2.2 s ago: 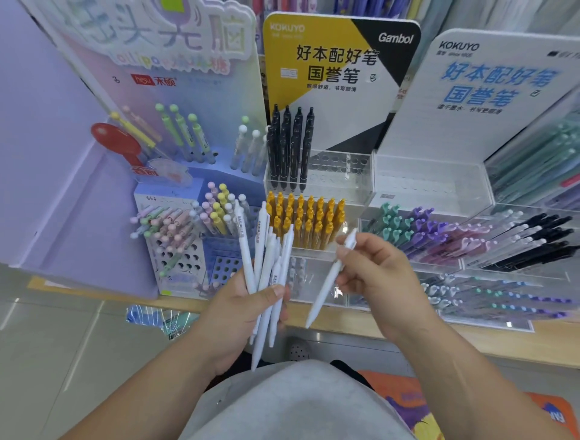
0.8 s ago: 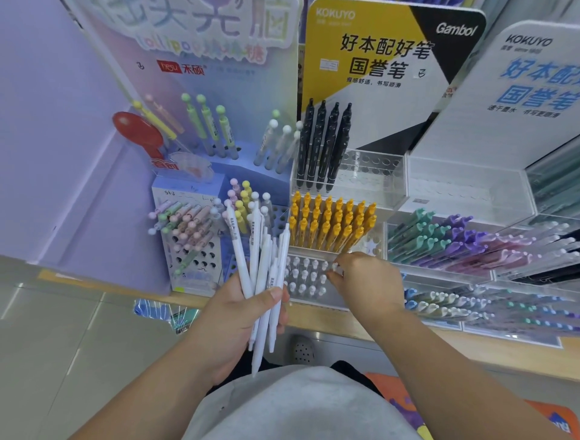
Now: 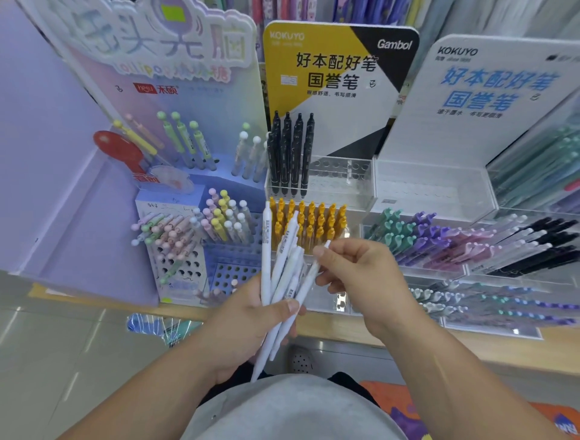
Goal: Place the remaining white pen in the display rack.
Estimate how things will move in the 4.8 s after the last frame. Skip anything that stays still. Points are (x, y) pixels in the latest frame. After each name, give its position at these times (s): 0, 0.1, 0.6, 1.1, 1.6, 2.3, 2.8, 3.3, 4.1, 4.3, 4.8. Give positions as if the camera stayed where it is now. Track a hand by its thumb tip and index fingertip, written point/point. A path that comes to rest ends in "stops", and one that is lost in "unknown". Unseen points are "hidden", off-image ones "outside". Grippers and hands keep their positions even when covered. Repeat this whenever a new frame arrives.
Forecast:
bunch of white pens: (277, 286) (274, 283) (241, 280) (234, 282) (233, 278) (229, 281) (234, 286) (269, 286) (250, 277) (241, 274) (230, 275)
white pen: (303, 292) (310, 283) (334, 263) (317, 273) (313, 276) (316, 273) (313, 273) hidden hidden hidden hidden
white pen: hidden hidden hidden hidden hidden hidden hidden (284, 301) (348, 269) (330, 279) (317, 285)
left hand: (295, 297)/(298, 289) (292, 292)/(295, 283) (260, 287)/(263, 278) (252, 288)/(257, 281) (252, 283)/(256, 278) (247, 289)/(253, 283) (252, 295)/(260, 296) (288, 302)/(292, 297) (269, 282)/(271, 274) (261, 278)/(264, 264) (252, 277)/(255, 264)
right hand: (316, 250)/(317, 260) (331, 243)/(328, 248) (342, 261)/(341, 250) (318, 276)/(317, 266) (312, 282)/(314, 272) (323, 269)/(308, 254) (314, 267)/(307, 265) (304, 260)/(297, 256) (370, 243)/(366, 240) (343, 271)/(344, 266) (314, 287)/(318, 280)

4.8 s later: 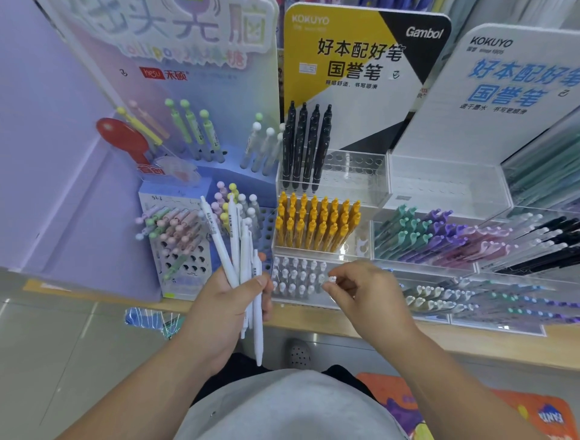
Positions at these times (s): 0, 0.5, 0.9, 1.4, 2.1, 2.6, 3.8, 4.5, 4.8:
bunch of white pens: (242, 272) (237, 273) (234, 275) (267, 277) (285, 264) (267, 271) (288, 278) (311, 289) (278, 283)
white pen: (328, 282) (322, 289) (318, 291) hidden hidden hidden hidden hidden hidden
white pen: hidden hidden hidden hidden (379, 268) (348, 265) hidden hidden hidden
white pen: hidden hidden hidden hidden hidden hidden hidden (380, 235) (388, 252)
left hand: (264, 275)/(267, 261) (258, 275)/(261, 259) (255, 280)/(259, 264) (289, 288)/(295, 272) (305, 278)/(312, 259) (296, 288)/(296, 265) (306, 303)/(313, 295) (309, 315)/(323, 297) (298, 299)/(303, 279)
right hand: (326, 284)/(330, 278) (318, 292)/(324, 285) (315, 297)/(323, 290) (315, 265)/(318, 263) (398, 241)/(404, 239) (347, 262)/(357, 263) (330, 252)/(329, 246) (413, 209)/(410, 202) (410, 232)/(399, 223)

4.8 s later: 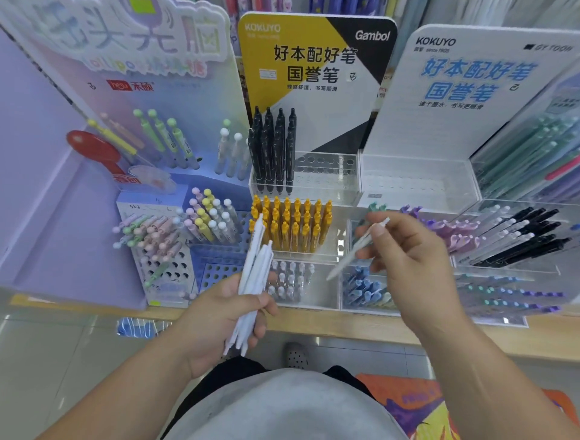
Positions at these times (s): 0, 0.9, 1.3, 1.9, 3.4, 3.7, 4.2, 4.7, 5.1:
bunch of white pens: (252, 285) (224, 281) (222, 279) (236, 281) (233, 282) (231, 279) (238, 279) (277, 285) (258, 277)
white pen: (357, 249) (310, 279) (309, 281) hidden hidden hidden hidden hidden hidden
white pen: hidden hidden hidden hidden hidden hidden hidden (293, 285) (353, 267)
left hand: (272, 300)/(278, 280) (243, 292)/(255, 267) (241, 293)/(253, 268) (252, 297)/(273, 275) (252, 285)/(262, 271) (246, 281)/(260, 267) (257, 283)/(264, 271) (292, 297)/(307, 293) (278, 283)/(283, 280)
right hand: (377, 229)/(366, 220) (314, 283)/(312, 278) (310, 289)/(308, 279) (307, 263)/(306, 259) (321, 286)/(324, 278) (317, 289)/(324, 279) (311, 304)/(315, 295) (313, 260)/(305, 251) (392, 243)/(381, 235)

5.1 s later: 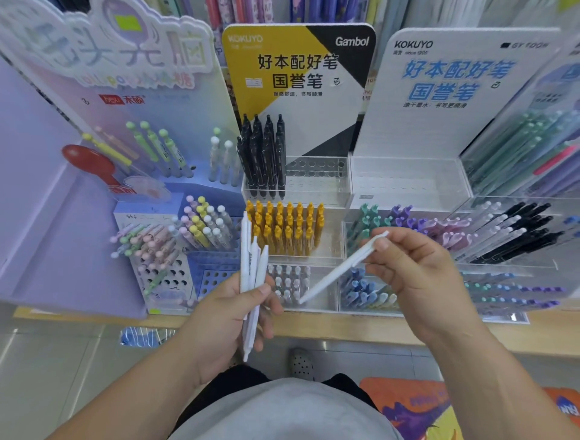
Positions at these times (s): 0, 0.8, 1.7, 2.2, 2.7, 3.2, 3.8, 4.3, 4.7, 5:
bunch of white pens: (252, 281) (232, 290) (228, 289) (254, 288) (295, 278) (279, 264) (279, 261) (255, 257) (247, 266) (242, 269)
white pen: (344, 268) (322, 262) (315, 270) hidden hidden hidden hidden hidden hidden hidden
white pen: hidden hidden hidden (260, 307) (298, 308) (337, 275) (316, 302) (346, 268) (324, 271) (321, 274)
left hand: (271, 287)/(277, 284) (246, 290)/(259, 284) (241, 295)/(257, 289) (268, 298)/(273, 297) (307, 294)/(318, 296) (287, 282)/(301, 279) (288, 285)/(299, 282) (264, 273)/(279, 278) (244, 265)/(268, 282) (243, 268)/(262, 269)
right hand: (381, 243)/(372, 235) (325, 260)/(324, 252) (318, 279)/(321, 277) (334, 267)/(328, 258) (321, 277)/(317, 273) (366, 272)/(366, 265) (310, 313)/(303, 290) (349, 268)/(347, 250) (325, 272)/(322, 258) (324, 274)/(322, 258)

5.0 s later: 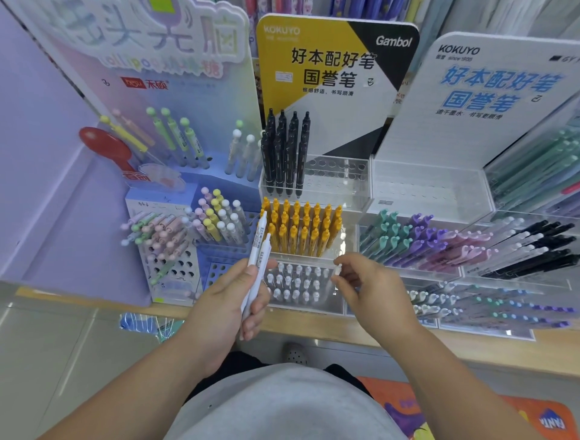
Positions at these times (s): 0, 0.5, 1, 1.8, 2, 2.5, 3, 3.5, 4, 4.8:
bunch of white pens: (256, 268) (259, 269) (256, 270) (314, 286) (326, 295) (314, 295) hidden hidden hidden hidden
white pen: hidden hidden hidden (318, 277) (329, 287) (324, 286) (368, 254) (341, 289) (329, 293) (324, 299)
white pen: hidden hidden hidden hidden hidden hidden (288, 290) (259, 289) (252, 290) (263, 290)
left hand: (257, 267)/(275, 268) (257, 268)/(280, 274) (252, 269)/(279, 274) (300, 295)/(314, 309) (316, 300)/(325, 307) (310, 299)/(323, 299) (285, 293)/(295, 286) (263, 277)/(267, 286) (255, 276)/(261, 289) (264, 282)/(269, 286)
right hand: (336, 277)/(335, 261) (340, 278)/(341, 261) (331, 298)/(328, 285) (354, 262)/(345, 250) (349, 265)/(348, 262) (359, 261)/(361, 254) (408, 240)/(409, 232) (355, 284)/(355, 273) (329, 300)/(335, 288) (325, 305)/(327, 299)

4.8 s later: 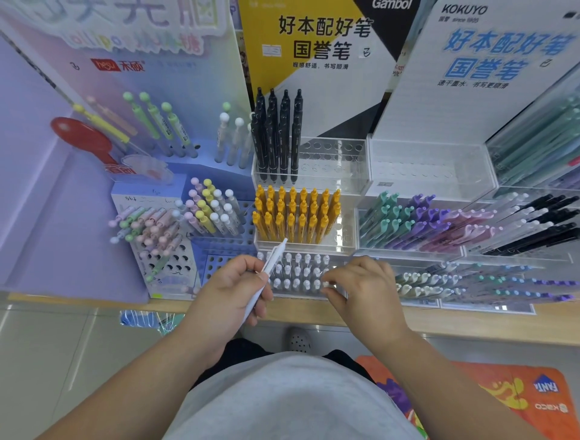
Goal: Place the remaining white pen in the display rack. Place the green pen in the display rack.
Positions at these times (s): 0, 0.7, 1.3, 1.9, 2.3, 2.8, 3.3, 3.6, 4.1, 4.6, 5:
white pen: (263, 281) (342, 275) (356, 256) (338, 260) (335, 261) (335, 260) (334, 263) hidden hidden hidden hidden
left hand: (263, 273)/(269, 277) (337, 288)/(338, 277) (268, 280)/(267, 251) (269, 275)/(266, 248) (270, 275)/(272, 247) (272, 275)/(272, 247) (263, 276)/(264, 250) (244, 318)/(250, 308) outside outside outside
right hand: (326, 292)/(329, 286) (365, 269)/(361, 257) (364, 253)/(364, 244) (337, 269)/(340, 257) (336, 268)/(338, 263) (334, 269)/(341, 264) (341, 273)/(348, 260) (372, 360)/(381, 344) outside outside outside

